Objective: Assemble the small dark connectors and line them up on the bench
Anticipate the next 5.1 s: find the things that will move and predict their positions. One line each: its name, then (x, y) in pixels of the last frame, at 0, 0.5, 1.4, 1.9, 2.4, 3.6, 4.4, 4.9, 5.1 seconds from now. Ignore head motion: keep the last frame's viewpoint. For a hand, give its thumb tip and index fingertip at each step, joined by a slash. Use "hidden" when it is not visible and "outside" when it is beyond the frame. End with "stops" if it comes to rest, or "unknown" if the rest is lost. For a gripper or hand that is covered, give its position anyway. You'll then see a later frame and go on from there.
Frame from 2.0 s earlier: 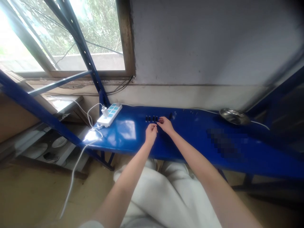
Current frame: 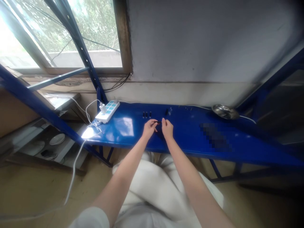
small dark connector: (159, 123) (158, 123) (158, 122) (155, 122) (155, 123) (168, 114) stops
left hand: (157, 123)/(157, 122) (156, 121)/(156, 125) (155, 121)/(156, 122) (154, 120)/(154, 121) stops
right hand: (163, 119)/(163, 126) (162, 119)/(162, 125) (160, 120)/(160, 122) (156, 122)/(154, 123) (155, 124)/(153, 125) (166, 116)/(167, 117) (166, 116)/(167, 117) (170, 117)/(170, 118) (170, 116)/(170, 118)

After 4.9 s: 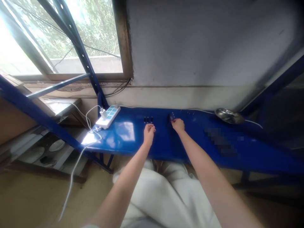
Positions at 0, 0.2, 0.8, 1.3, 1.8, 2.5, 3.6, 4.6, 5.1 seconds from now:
small dark connector: (152, 120) (152, 120) (152, 120) (152, 120) (152, 121) (158, 125) (160, 129) (161, 125) (157, 129)
right hand: (172, 122)/(172, 123) (172, 121)/(171, 123) (165, 124)/(164, 122) (152, 124)/(152, 120) (151, 122)/(151, 122) (160, 128)/(158, 124) (164, 127)/(161, 130) (166, 126)/(164, 128) (158, 130)/(156, 130)

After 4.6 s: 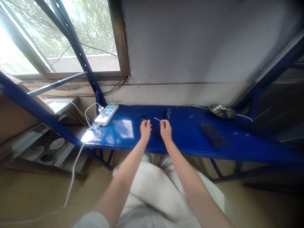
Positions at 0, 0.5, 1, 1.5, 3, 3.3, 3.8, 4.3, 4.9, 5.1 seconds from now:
small dark connector: (157, 120) (154, 124) (153, 125) (169, 118) stops
left hand: (149, 120)/(150, 124) (152, 122)/(153, 123) (151, 122)/(154, 123) (152, 123)/(154, 126) (152, 124)/(155, 127) (152, 124)/(154, 127) (152, 124)/(155, 127) (152, 124)/(155, 127) (148, 106)/(149, 108) (148, 110)/(147, 108)
right hand: (162, 121)/(160, 123) (155, 125)/(153, 126) (154, 126)/(153, 128) (168, 119)/(169, 121) (169, 119)/(169, 120) (168, 119)/(169, 120) (171, 121)/(170, 121) (166, 120)/(164, 120) (164, 121)/(161, 121) (164, 121)/(161, 121)

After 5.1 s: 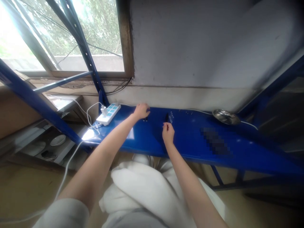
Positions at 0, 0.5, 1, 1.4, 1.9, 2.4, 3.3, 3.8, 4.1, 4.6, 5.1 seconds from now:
small dark connector: (146, 118) (146, 117) (156, 119) (155, 126) (156, 128) (155, 125) (156, 127) (169, 123) (169, 123) (170, 124) (171, 125)
left hand: (150, 112)/(150, 110) (147, 117)/(147, 117) (154, 118)/(156, 117) (153, 125)/(154, 124) (154, 125)/(154, 125) (155, 126)/(154, 127) (154, 125)/(156, 123) (151, 125)/(153, 125) stops
right hand: (166, 124)/(163, 124) (165, 124)/(163, 124) (164, 123)/(162, 123) (159, 125)/(159, 127) (159, 125)/(159, 131) (158, 126)/(158, 127) (155, 128)/(154, 130) (167, 123)/(168, 124) (167, 123)/(167, 124) (167, 125)/(168, 126) (170, 124)/(171, 126)

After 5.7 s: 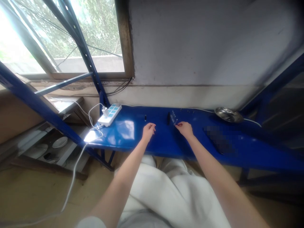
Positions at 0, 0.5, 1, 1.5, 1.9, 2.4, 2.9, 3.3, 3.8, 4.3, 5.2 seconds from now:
small dark connector: (177, 125) (177, 122) (177, 124) (175, 123) (174, 123) stops
small dark connector: (145, 118) (145, 118) (145, 118) (145, 118) (145, 118) (145, 118) (145, 118) (145, 118) (146, 117) (148, 119) (151, 124)
left hand: (154, 125)/(156, 126) (154, 126)/(156, 126) (154, 126)/(156, 126) (154, 126)/(156, 127) (154, 126)/(156, 127) (154, 126)/(156, 126) (154, 126)/(156, 127) (154, 125)/(156, 126) (147, 116)/(146, 111) (145, 119)/(146, 117) (149, 123)/(150, 124)
right hand: (176, 125)/(177, 125) (176, 123)/(179, 123) (177, 124)/(177, 125) (174, 125)/(174, 124) (172, 124)/(174, 125) (171, 124)/(173, 124) (168, 123)/(167, 125) (163, 125)/(163, 128) (163, 126)/(162, 129) (162, 126)/(161, 129) (154, 118)/(156, 126)

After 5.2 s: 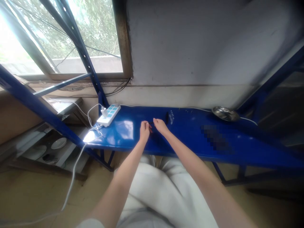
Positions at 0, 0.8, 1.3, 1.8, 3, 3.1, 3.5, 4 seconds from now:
small dark connector: (150, 124) (148, 124) (150, 123) (155, 120) (171, 124) stops
right hand: (153, 118)/(155, 125) (151, 121)/(153, 125) (154, 122)/(154, 123) (157, 120)/(156, 121) (169, 125)/(170, 125) stops

